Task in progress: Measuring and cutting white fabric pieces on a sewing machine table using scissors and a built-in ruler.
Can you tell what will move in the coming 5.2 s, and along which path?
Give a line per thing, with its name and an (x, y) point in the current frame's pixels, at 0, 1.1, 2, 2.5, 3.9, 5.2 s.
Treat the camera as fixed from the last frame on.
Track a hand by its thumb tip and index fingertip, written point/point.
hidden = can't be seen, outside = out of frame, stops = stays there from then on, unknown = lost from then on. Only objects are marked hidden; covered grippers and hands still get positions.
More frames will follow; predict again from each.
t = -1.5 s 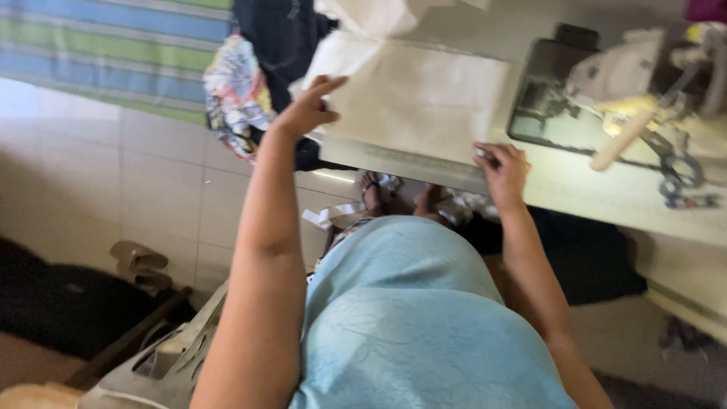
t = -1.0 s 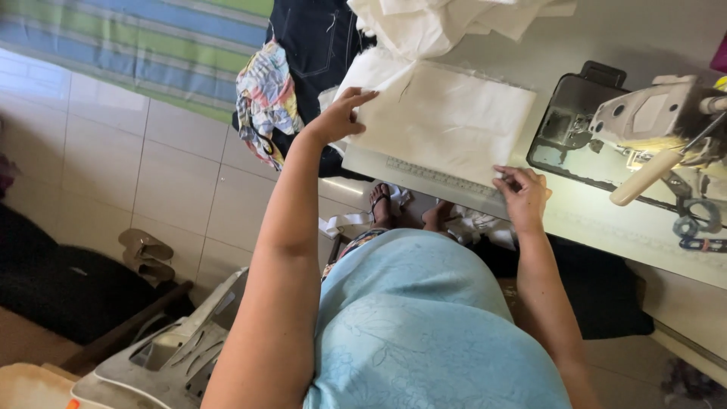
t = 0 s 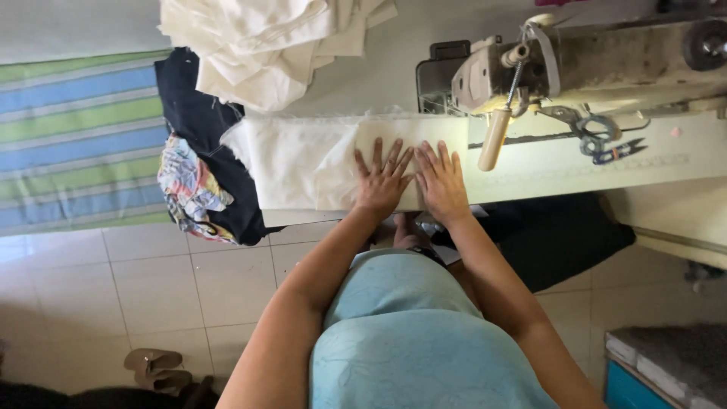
folded white fabric piece: (346, 162) (358, 140) (405, 172) (388, 162) (382, 156) (375, 156)
large metal scissors: (585, 128) (585, 128) (585, 128) (590, 124) (412, 244) (403, 219)
left hand: (411, 175)/(413, 148) (354, 186)/(361, 159) (401, 167)/(407, 141) (386, 158)/(392, 130) (398, 179)/(401, 148) (376, 173)/(371, 142)
right hand: (415, 173)/(414, 149) (374, 123)/(385, 93) (489, 169)/(512, 145) (584, 144)/(585, 131) (410, 286)/(414, 289) (388, 260)/(402, 267)

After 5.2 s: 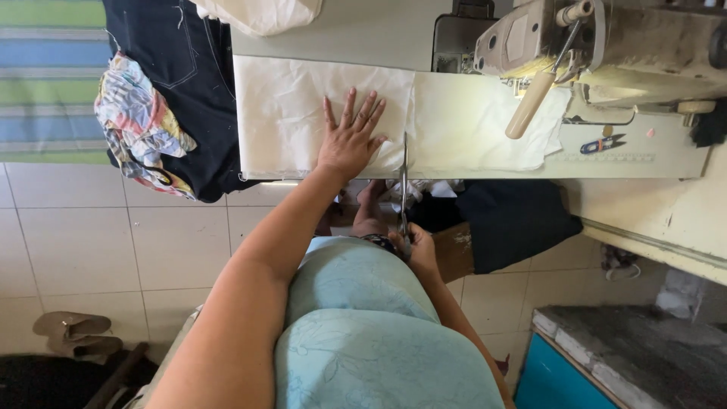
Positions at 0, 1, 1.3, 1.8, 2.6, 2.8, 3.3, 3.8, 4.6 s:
folded white fabric piece: (381, 119) (361, 116) (330, 117) (321, 119) (319, 104) (404, 80) (352, 126) (351, 121) (345, 106)
large metal scissors: (404, 191) (403, 172) (403, 154) (402, 142) (453, 171) (478, 165) (478, 162) (430, 176) (427, 180)
left hand: (385, 138)/(385, 101) (394, 116)/(396, 82) (394, 116)/(395, 80) (394, 116)/(394, 80) (396, 113)/(405, 86) (405, 95)/(410, 77) (254, 123)/(243, 106) (351, 97)/(369, 85) (358, 67)/(372, 55)
right hand: (384, 233)/(397, 241) (385, 200)/(397, 213) (386, 181)/(397, 194) (385, 167)/(395, 182) (435, 206)/(448, 212) (455, 198)/(471, 207) (457, 191)/(473, 204) (416, 216)/(431, 223) (412, 215)/(423, 220)

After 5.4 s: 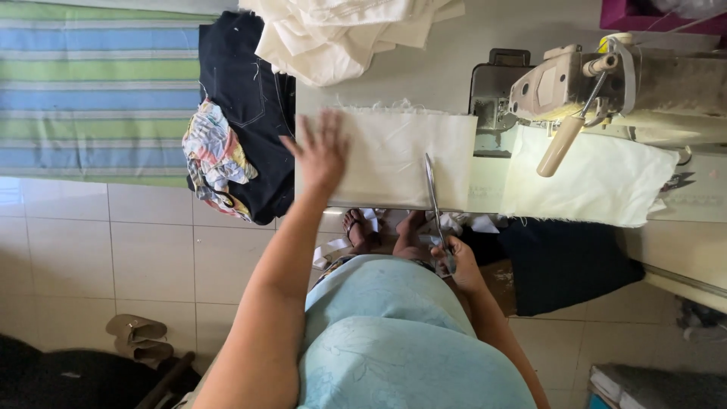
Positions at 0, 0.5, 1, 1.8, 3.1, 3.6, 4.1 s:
folded white fabric piece: (389, 157) (401, 136) (401, 134) (396, 139) (395, 155) (394, 162) (395, 166)
large metal scissors: (437, 214) (468, 247) (459, 241) (451, 231) (464, 215) (465, 204) (471, 204)
left hand: (352, 142)/(344, 116) (420, 152)/(430, 126) (419, 149)/(428, 125) (419, 159)/(429, 134) (434, 188)/(442, 158) (432, 197)/(441, 169) (425, 195)/(433, 168)
right hand: (429, 245)/(439, 250) (478, 288)/(457, 282) (479, 276)/(443, 276) (439, 277)/(440, 271) (487, 246)/(446, 249) (473, 237)/(447, 238) (473, 235)/(457, 240)

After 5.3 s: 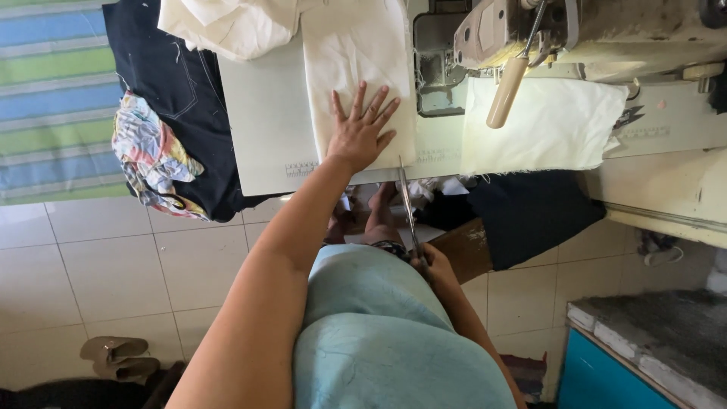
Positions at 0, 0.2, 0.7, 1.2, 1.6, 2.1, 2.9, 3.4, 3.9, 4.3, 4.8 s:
large metal scissors: (410, 214) (414, 199) (415, 203) (411, 201) (418, 219) (434, 225) (445, 228) (426, 236) (418, 223) (417, 204) (415, 200)
left hand: (394, 130)/(400, 98) (396, 139)/(400, 103) (397, 142)/(400, 104) (398, 150)/(398, 111) (392, 151)/(409, 128) (397, 168)/(396, 156) (397, 187)/(411, 165) (400, 150)/(415, 127) stops
right hand: (408, 257)/(412, 255) (407, 241)/(414, 246) (404, 237)/(412, 243) (402, 236)/(409, 244) (414, 254)/(420, 258) (422, 260)/(430, 266) (443, 265)/(438, 263) (435, 273)/(425, 273) (445, 251)/(406, 249) (411, 242)/(415, 247) (401, 237)/(413, 246)

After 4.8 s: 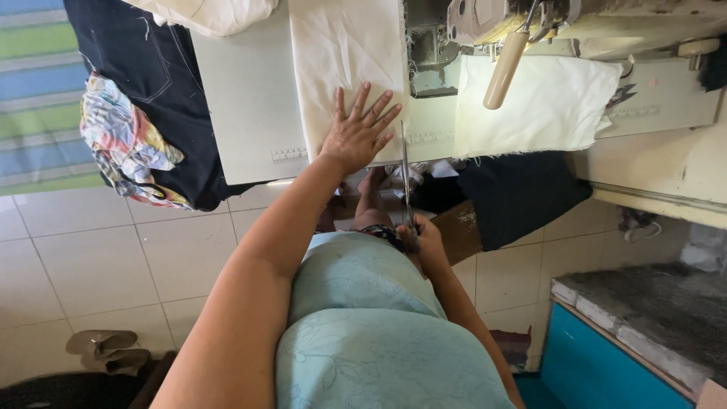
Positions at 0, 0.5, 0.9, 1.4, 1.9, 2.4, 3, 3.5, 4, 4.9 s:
folded white fabric piece: (350, 80) (351, 82) (350, 84) (351, 91) (354, 97) (352, 110) (356, 111) (350, 112) (351, 114) (349, 119)
large metal scissors: (407, 186) (404, 186) (404, 184) (402, 178) (403, 172) (401, 174) (403, 178) (400, 166) (399, 174) (397, 154)
left hand: (393, 135)/(402, 106) (383, 132)/(382, 94) (385, 133)/(381, 93) (382, 148)/(382, 111) (372, 128)/(369, 93) (371, 143)/(368, 107) (396, 90)/(403, 63) (388, 103)/(392, 70) (382, 97)/(392, 69) (382, 106)/(388, 74)
right hand: (393, 225)/(405, 233) (392, 221)/(402, 230) (392, 222)/(401, 226) (385, 215)/(397, 223) (389, 205)/(397, 216) (389, 206)/(401, 216) (390, 211)/(403, 218) (384, 198)/(398, 211) (384, 206)/(400, 215) (382, 187)/(397, 200)

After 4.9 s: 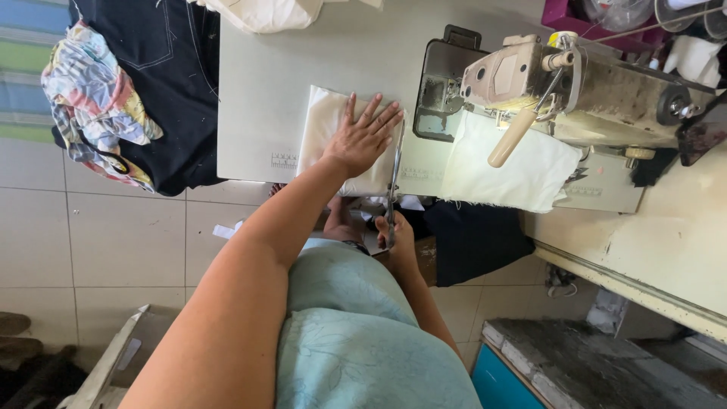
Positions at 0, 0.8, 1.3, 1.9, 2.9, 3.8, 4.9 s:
folded white fabric piece: (350, 142) (345, 149) (347, 150) (373, 150) outside outside outside
white fabric remnant with frayed edges: (509, 165) (509, 165) (509, 165) (509, 165) (509, 165) (447, 164) (413, 140)
large metal scissors: (393, 186) (393, 185) (396, 192) (432, 230) (435, 214) (465, 210) (525, 159)
left hand: (390, 140)/(402, 113) (388, 155)/(399, 128) (388, 152)/(399, 124) (371, 116)/(373, 107) outside (357, 155)/(364, 152) (376, 156)/(372, 152)
right hand: (373, 215)/(383, 229) (371, 212)/(380, 226) (373, 218)/(383, 230) (407, 258)/(414, 268) (425, 247)/(428, 249) (442, 239)/(453, 252) (498, 182)/(502, 177)

